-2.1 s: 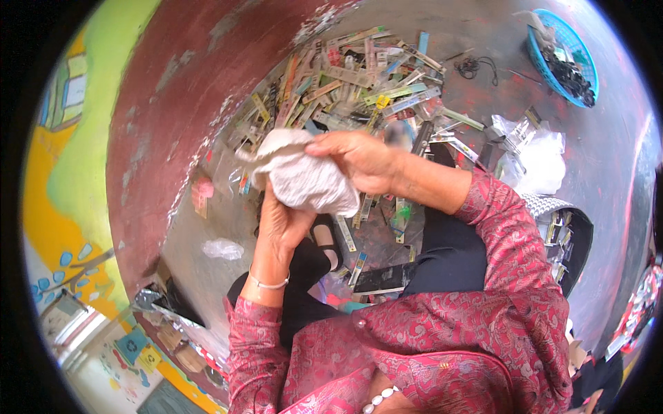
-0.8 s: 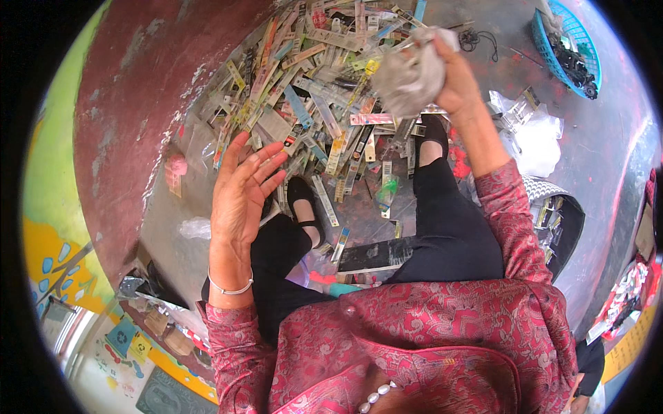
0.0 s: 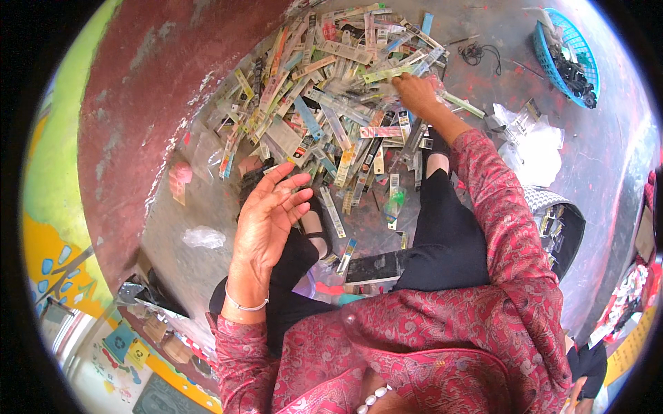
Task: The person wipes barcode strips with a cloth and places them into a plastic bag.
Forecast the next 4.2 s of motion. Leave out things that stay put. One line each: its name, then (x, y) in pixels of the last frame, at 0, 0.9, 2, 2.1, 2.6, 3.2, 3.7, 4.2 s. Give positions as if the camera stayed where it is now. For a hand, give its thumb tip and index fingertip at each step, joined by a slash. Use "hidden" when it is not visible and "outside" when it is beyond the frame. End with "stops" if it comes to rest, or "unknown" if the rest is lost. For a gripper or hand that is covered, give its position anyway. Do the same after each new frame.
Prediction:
off-white cloth: (392, 91) (339, 113) (357, 77) (367, 63) (318, 189) (333, 100) (379, 101) (334, 189)
bunch of barcode strips: hidden hidden (340, 65) (352, 42) (273, 185) (245, 198) (260, 192) (277, 197)
blue barcode strip: hidden hidden (338, 97) (338, 97) (338, 97) (338, 97) (348, 87) (284, 188)
left hand: (286, 188)/(291, 165) (236, 189)/(239, 166) (243, 192)/(246, 170) (244, 188)/(248, 167) (254, 172)/(269, 162) (254, 178)/(258, 166) (261, 170)/(274, 165) (267, 161)/(277, 162)
right hand: (399, 93)/(396, 85) (349, 120)/(352, 109) (365, 89)/(367, 77) (364, 82)/(363, 73) (297, 188)/(295, 181) (345, 105)/(347, 90) (360, 94)/(355, 86) (300, 186)/(294, 179)

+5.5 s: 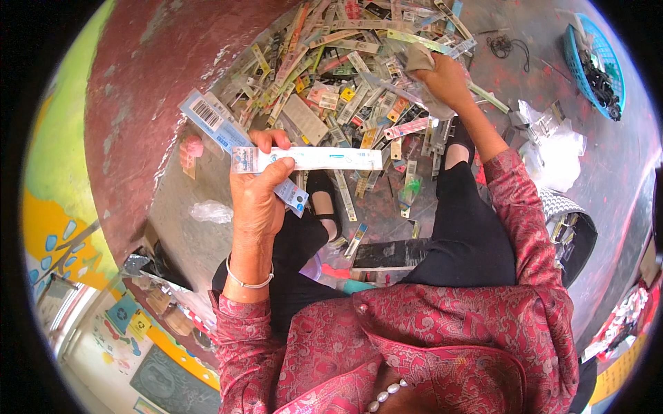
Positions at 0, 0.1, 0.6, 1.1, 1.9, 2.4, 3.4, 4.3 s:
off-white cloth: (425, 75) (413, 96) (351, 188) (457, 65) (422, 49) (457, 64) (446, 89) (401, 187)
bunch of barcode strips: (254, 155) (256, 155) (280, 155) (254, 162) (264, 157) (269, 163) (261, 171) (253, 106)
blue barcode strip: (242, 150) (245, 148) (283, 157) hidden hidden hidden hidden hidden
white barcode strip: (307, 159) (305, 157) (278, 148) hidden hidden hidden hidden hidden
left hand: (291, 161)/(269, 147) (291, 158)/(273, 141) (296, 145)/(303, 144) (260, 141)/(274, 135) (269, 144)/(282, 144) (273, 147)/(285, 148) (262, 148)/(278, 148) (266, 124)/(318, 79)
right hand: (412, 77)/(415, 65) (396, 94)/(391, 85) (320, 172)/(313, 161) (458, 48)/(453, 44) (431, 54)/(428, 44) (460, 78)/(465, 70) (429, 74)/(436, 71) (317, 150)/(318, 95)

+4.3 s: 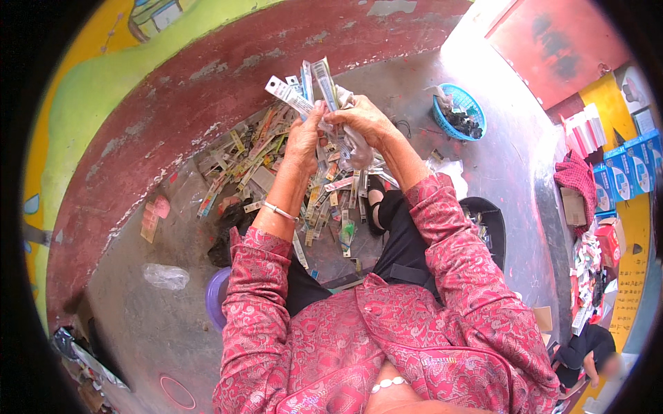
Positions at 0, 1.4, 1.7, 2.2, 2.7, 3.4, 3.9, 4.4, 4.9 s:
off-white cloth: (355, 137) (399, 129) (400, 117) (355, 149) (370, 132) (392, 104) (362, 132) (369, 100) (391, 102)
bunch of barcode strips: (309, 106) (292, 128) (287, 125) (301, 126) (297, 132) (332, 151) (335, 141) (337, 145) (328, 149)
light green barcode strip: hidden (386, 89) (403, 81) (326, 115) (309, 124) (346, 143) (346, 139) hidden hidden
left hand: (321, 104)/(328, 105) (306, 117)/(308, 123) (305, 117)/(309, 117) (313, 120)/(326, 115) (316, 130)/(320, 120) (345, 165)/(357, 146) (346, 159)/(348, 152) (346, 152)/(350, 145) (336, 154)/(350, 140)
right hand: (331, 118)/(328, 109) (392, 110)/(401, 110) (388, 85)/(388, 92) (327, 128)/(321, 123) (349, 108)/(348, 110) (399, 71)/(395, 82) (335, 114)/(335, 109) (354, 93)/(354, 91) (399, 65)/(396, 73)

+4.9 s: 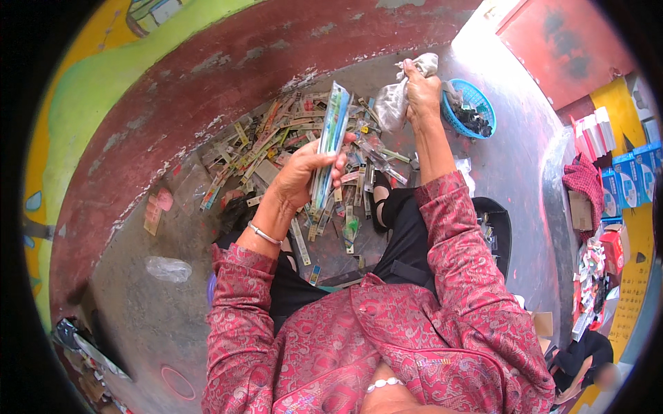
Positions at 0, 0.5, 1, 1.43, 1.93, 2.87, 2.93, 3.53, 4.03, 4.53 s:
off-white cloth: (397, 97) (322, 115) (362, 146) (346, 178) (353, 180) (365, 155) (369, 151) (336, 144) (360, 177) (357, 172)
bunch of barcode strips: (329, 147) (329, 168) (291, 137) (303, 134) (313, 137) (301, 156) (299, 155) (285, 145) (295, 154) (299, 154)
left hand: (337, 153)/(353, 137) (346, 173)/(352, 169) (310, 135)/(307, 120) (303, 127)/(324, 126) (311, 133)/(331, 132) (281, 126)/(295, 133) (280, 126)/(293, 131) (252, 126)/(265, 128) (270, 119)/(286, 120) (280, 121)/(298, 116)
right hand: (406, 59)/(403, 67) (334, 116)/(318, 98) (337, 114)/(340, 119) (316, 169)/(318, 160) (324, 167)/(318, 161) (329, 151)/(338, 155) (333, 130)/(340, 134) (349, 143)/(336, 128) (326, 167)/(322, 162) (331, 160)/(332, 157)

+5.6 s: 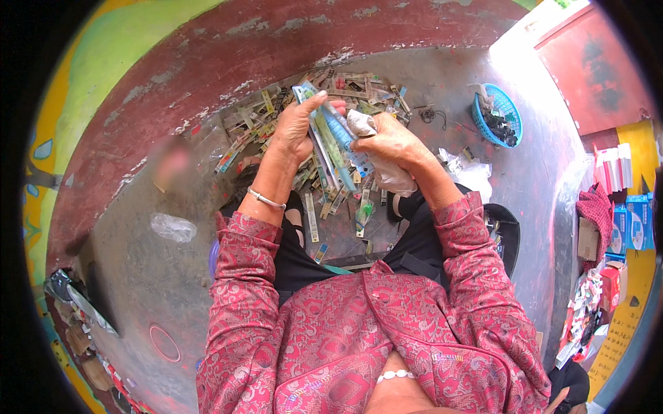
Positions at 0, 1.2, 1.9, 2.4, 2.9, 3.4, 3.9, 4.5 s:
off-white cloth: (385, 164) (390, 170) (335, 133) (375, 139) (353, 174) (356, 161) (369, 162) (390, 76)
bunch of barcode strips: (331, 140) (334, 144) (301, 117) (321, 139) (317, 142) (334, 117) (331, 109) (364, 132)
left hand: (324, 96)/(331, 96) (325, 97)/(343, 94) (295, 87)/(313, 82) (311, 94)/(328, 90) (313, 90)/(330, 91) (336, 112)/(354, 111) (338, 106)/(357, 105) (368, 147)/(373, 157)
right hand: (357, 147)/(361, 141) (354, 151)/(351, 152) (347, 136)/(338, 118) (357, 125)/(360, 128) (327, 167)/(325, 159) (332, 145)/(328, 135) (347, 141)/(346, 144) (384, 75)/(388, 64)

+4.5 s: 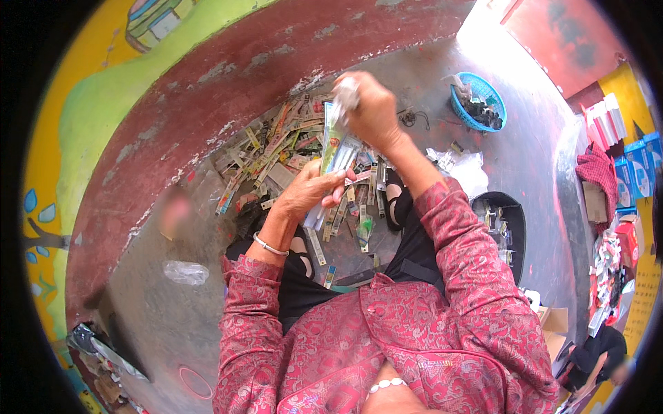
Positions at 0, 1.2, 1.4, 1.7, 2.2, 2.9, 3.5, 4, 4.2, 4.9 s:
off-white cloth: (347, 97) (384, 99) (325, 133) (401, 94) (352, 132) (364, 132) (352, 81) (335, 102) (420, 84) (355, 155)
bunch of barcode strips: (334, 157) (318, 148) (321, 160) (318, 154) (326, 154) (333, 149) (352, 164) (334, 159) (323, 144) (333, 151)
left hand: (340, 172)/(348, 179) (329, 158)/(335, 151) (338, 164)/(344, 159) (327, 159)/(334, 155) (339, 161)/(343, 157) (339, 162)/(345, 156) (346, 180)/(353, 174) (338, 170)/(343, 167) (325, 160)/(335, 159) (334, 168)/(351, 172)
right hand: (341, 97)/(342, 86) (369, 84)/(373, 84) (335, 114)/(331, 101) (390, 69)/(392, 80) (328, 121)/(334, 123) (343, 114)/(350, 111) (359, 82)/(362, 72) (351, 109)/(339, 88) (408, 63)/(409, 66) (333, 118)/(314, 119)

